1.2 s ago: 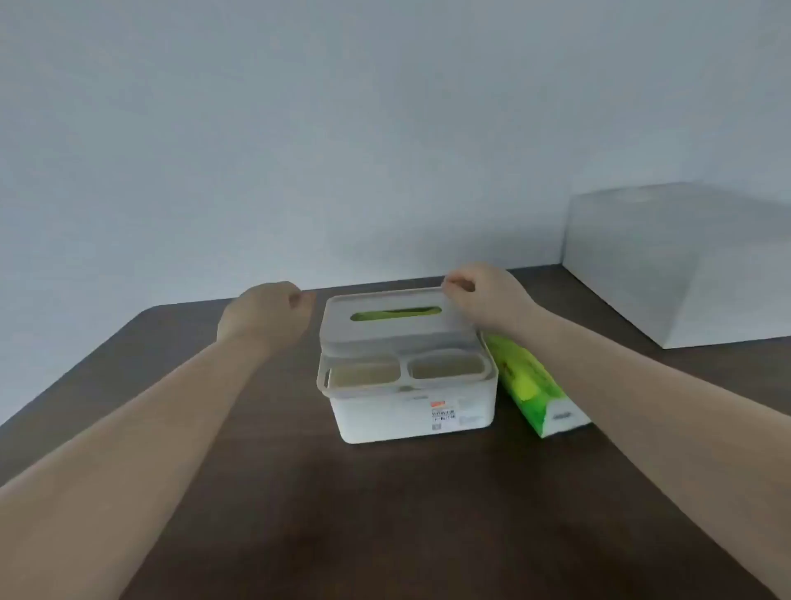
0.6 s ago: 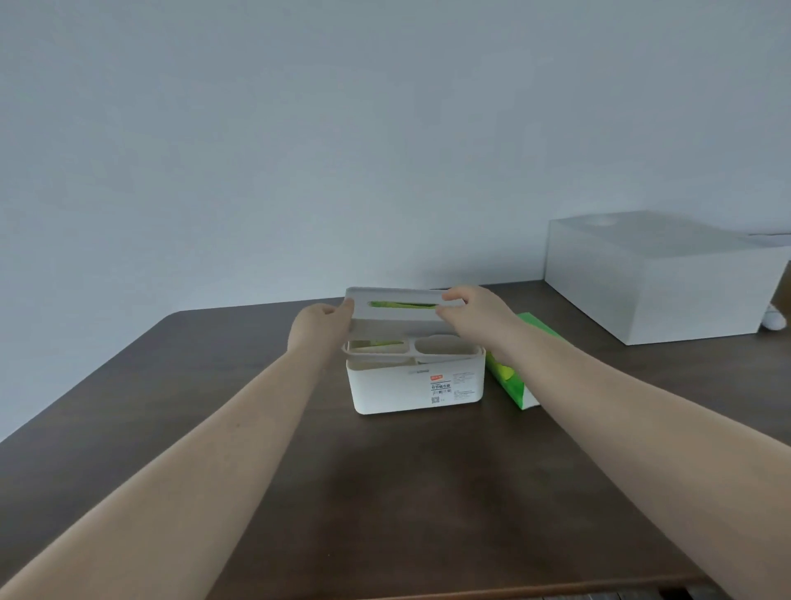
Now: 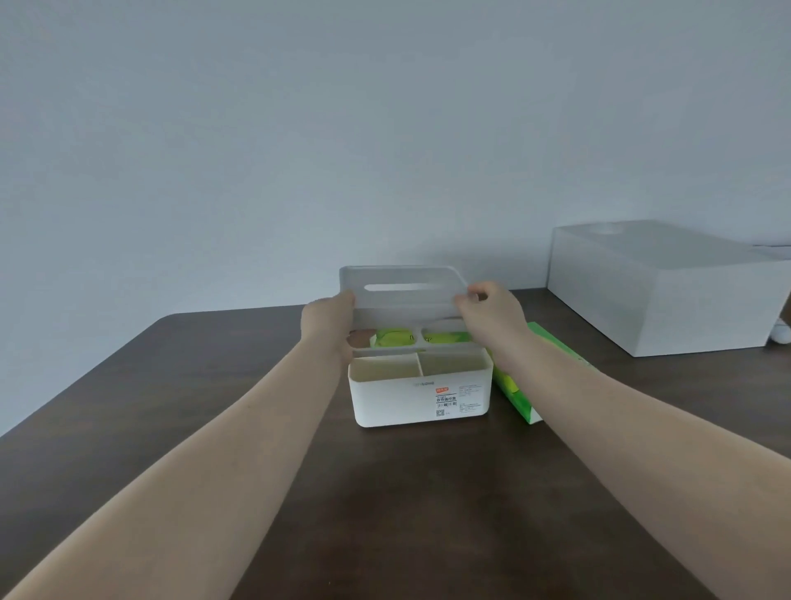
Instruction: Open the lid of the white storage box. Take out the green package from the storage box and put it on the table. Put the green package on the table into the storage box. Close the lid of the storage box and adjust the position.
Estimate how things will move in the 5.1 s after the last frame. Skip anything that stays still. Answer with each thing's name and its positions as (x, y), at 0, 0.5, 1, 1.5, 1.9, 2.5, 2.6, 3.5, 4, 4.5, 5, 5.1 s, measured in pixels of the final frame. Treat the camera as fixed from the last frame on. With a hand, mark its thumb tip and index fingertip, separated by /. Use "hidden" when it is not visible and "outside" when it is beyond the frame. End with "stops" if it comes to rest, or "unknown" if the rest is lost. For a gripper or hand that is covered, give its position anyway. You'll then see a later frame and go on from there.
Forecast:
white slotted lid: (407, 307) (238, 380) (273, 403) (273, 403) (273, 403) (273, 403) (273, 403) (273, 403) (239, 418) (242, 370) (402, 323) (412, 326)
thin green tissue package: (417, 336) (417, 336) (417, 336) (430, 326) (330, 278) (320, 338) stops
thick green tissue package: (529, 377) (529, 377) (529, 377) (529, 377) (534, 370) (460, 278) (433, 281) (410, 330) stops
left hand: (353, 304)/(358, 303) (181, 384)/(184, 373) (224, 367)/(233, 366) (395, 318)/(385, 330) (273, 296)/(279, 304) (265, 337)/(266, 338) (276, 346)/(279, 343) (228, 381)/(238, 382) (166, 441)/(167, 451) (174, 399)/(185, 410) (323, 348)/(331, 345) (334, 349)/(338, 352)
right hand: (458, 295)/(463, 288) (328, 357)/(317, 369) (449, 315)/(434, 302) (493, 321)/(483, 328) (496, 352)/(534, 319) (465, 306)/(465, 231) (442, 312)/(426, 239) (389, 299)/(376, 298) (310, 413)/(304, 424) (331, 345)/(324, 346) (452, 304)/(462, 316) (458, 308)/(475, 321)

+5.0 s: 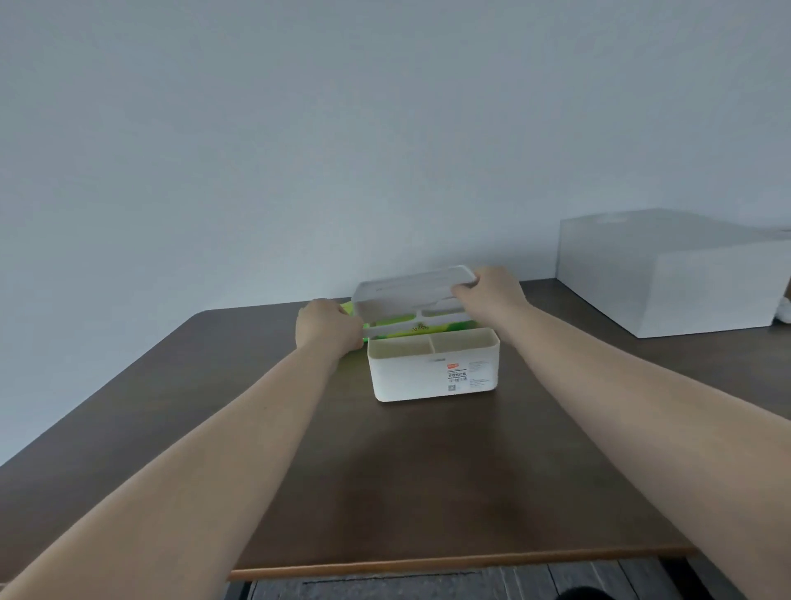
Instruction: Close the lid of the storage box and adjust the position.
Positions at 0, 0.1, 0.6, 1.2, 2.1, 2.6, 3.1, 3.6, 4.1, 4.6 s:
white slotted lid: (415, 301) (424, 304) (429, 315) (429, 319) (430, 319) (427, 319) (427, 320) (437, 317) (491, 289) (529, 264)
white storage box: (433, 359) (433, 359) (433, 359) (433, 359) (433, 359) (433, 359) (433, 363) (440, 360) (495, 326) (533, 297)
thick green tissue package: (423, 325) (423, 325) (423, 325) (423, 325) (423, 325) (423, 325) (423, 325) (433, 303) (485, 277) (523, 255)
left hand: (345, 329)/(353, 326) (355, 331)/(359, 332) (368, 332)/(364, 336) (370, 312)/(373, 304) (372, 305)/(369, 312) (419, 348)/(376, 302) (392, 363)/(382, 333) (371, 347)/(375, 351) (435, 315)/(451, 313) (487, 284)/(491, 288)
right hand: (460, 287)/(470, 297) (466, 292)/(482, 301) (451, 302)/(473, 318) (478, 307)/(483, 311) (434, 304)/(450, 285) (429, 343)/(447, 298) (435, 342)/(448, 300) (488, 334)/(480, 332) (556, 308)/(551, 308) (574, 276)/(568, 274)

